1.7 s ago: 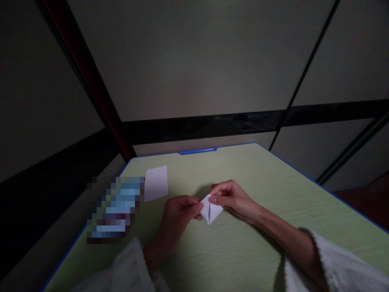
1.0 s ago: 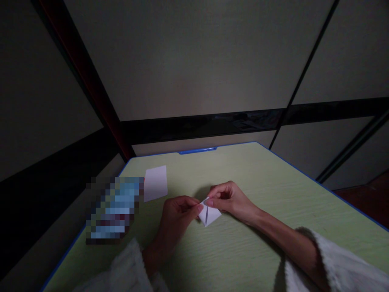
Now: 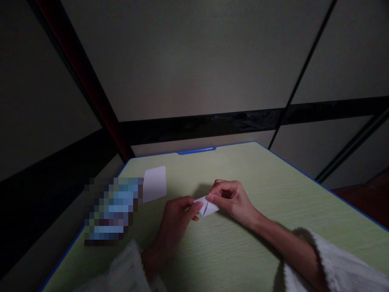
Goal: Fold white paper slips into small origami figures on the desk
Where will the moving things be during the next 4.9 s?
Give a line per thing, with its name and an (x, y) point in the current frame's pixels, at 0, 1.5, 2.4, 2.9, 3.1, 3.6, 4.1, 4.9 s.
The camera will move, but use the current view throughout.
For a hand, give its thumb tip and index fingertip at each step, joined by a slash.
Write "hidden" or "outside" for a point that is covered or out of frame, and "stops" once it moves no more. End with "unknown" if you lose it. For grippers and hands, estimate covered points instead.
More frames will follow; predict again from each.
folded white paper slip: (206, 207) (205, 214) (209, 201) (210, 207) (210, 211) (210, 208) (210, 205) (210, 227)
left hand: (203, 203)/(204, 212) (201, 203)/(197, 217) (197, 199)/(199, 211) (200, 203)/(199, 216) (201, 204)/(201, 216) (201, 206)/(203, 217) (202, 205)/(201, 209) (203, 211)/(196, 227)
right hand: (207, 198)/(209, 201) (201, 205)/(209, 211) (207, 193)/(213, 200) (204, 199)/(210, 207) (201, 202)/(208, 211) (202, 201)/(210, 210) (206, 197)/(211, 205) (214, 212)/(215, 217)

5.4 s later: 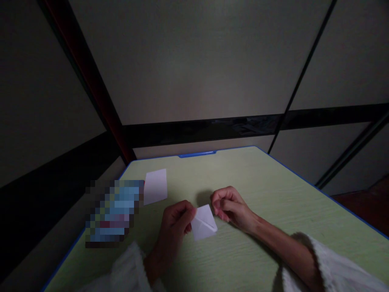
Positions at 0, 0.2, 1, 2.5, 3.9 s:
folded white paper slip: (204, 222) (203, 213) (201, 208) (215, 215) (197, 197)
left hand: (196, 208)/(191, 221) (195, 203)/(191, 218) (194, 200)/(191, 213) (207, 214)/(208, 223) (197, 201)/(199, 211)
right hand: (215, 204)/(217, 211) (208, 200)/(211, 206) (209, 202)/(201, 199) (206, 198)/(207, 193) (205, 207)/(208, 194)

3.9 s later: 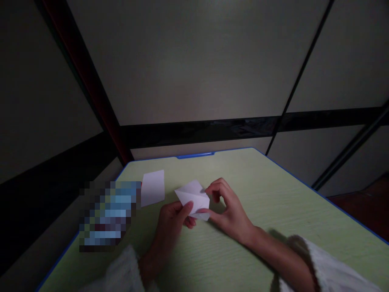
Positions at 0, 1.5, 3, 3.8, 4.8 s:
folded white paper slip: (194, 200) (195, 213) (201, 226) stops
left hand: (194, 203)/(196, 214) (190, 200)/(189, 212) (196, 212)/(198, 206) (195, 205)/(193, 209) (196, 208)/(196, 211)
right hand: (202, 210)/(205, 196) (198, 214)/(206, 195) (199, 207)/(203, 205) (199, 212)/(201, 203) (202, 201)/(207, 213)

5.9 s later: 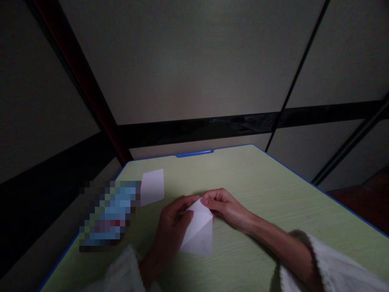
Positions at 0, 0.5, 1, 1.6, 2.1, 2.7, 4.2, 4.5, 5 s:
folded white paper slip: (199, 228) (204, 233) (199, 225) (210, 217) (193, 190) (197, 201) (203, 211) (203, 214) (199, 210)
left hand: (195, 210)/(200, 200) (201, 208)/(194, 221) (192, 201)/(191, 214) (200, 212)/(194, 221) (190, 197)/(183, 200) (193, 201)/(191, 194) (197, 206)/(195, 206) (198, 209)/(198, 207) (195, 204)/(197, 197)
right hand: (201, 200)/(204, 212) (199, 203)/(207, 214) (199, 203)/(209, 212) (203, 199)/(207, 205) (202, 197)/(203, 194) (199, 200)/(199, 201) (201, 204)/(201, 209) (199, 204)/(205, 209) (198, 208)/(202, 209)

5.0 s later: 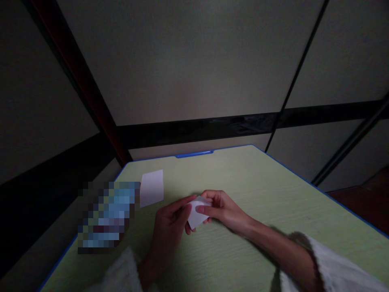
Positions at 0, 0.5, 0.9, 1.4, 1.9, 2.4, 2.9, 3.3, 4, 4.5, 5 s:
folded white paper slip: (198, 212) (196, 213) (199, 218) (201, 220) (202, 222) (200, 220) (199, 221) (198, 215) (195, 211) stops
left hand: (194, 206)/(196, 199) (194, 207)/(196, 199) (196, 209)/(198, 200) (198, 212)/(200, 201) (198, 213)/(201, 204) (197, 212)/(200, 204) (192, 215)/(200, 212) (193, 208)/(193, 197) (196, 204)/(194, 214) (189, 201)/(191, 216) (191, 200)/(190, 211)
right hand: (196, 210)/(200, 210) (199, 206)/(203, 211) (200, 202)/(205, 212) (201, 202)/(204, 211) (203, 207)/(206, 211) (203, 207)/(205, 213) (203, 206)/(205, 213) (198, 205)/(200, 214) (194, 216)/(198, 217) (195, 211)/(204, 218) (195, 216)/(201, 215)

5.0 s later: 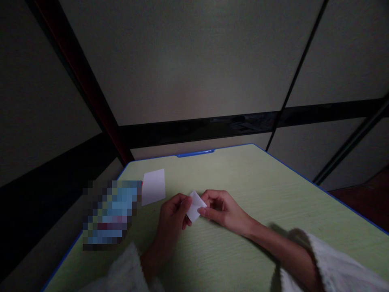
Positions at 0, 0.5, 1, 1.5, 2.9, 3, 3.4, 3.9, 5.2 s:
folded white paper slip: (195, 206) (197, 210) (201, 213) (201, 214) (199, 214) (199, 214) (201, 217) (201, 217) (197, 215)
left hand: (193, 197)/(192, 209) (195, 200)/(193, 213) (201, 206)/(200, 216) (202, 208)/(200, 218) (202, 207)/(202, 216) (202, 207)/(202, 217) (206, 211)/(204, 220) (206, 210)/(205, 218) (202, 204)/(199, 216)
right hand: (197, 213)/(202, 212) (203, 208)/(201, 211) (201, 205)/(204, 205) (201, 203)/(205, 206) (198, 200)/(203, 204) (198, 199)/(203, 206) (199, 202)/(206, 211) stops

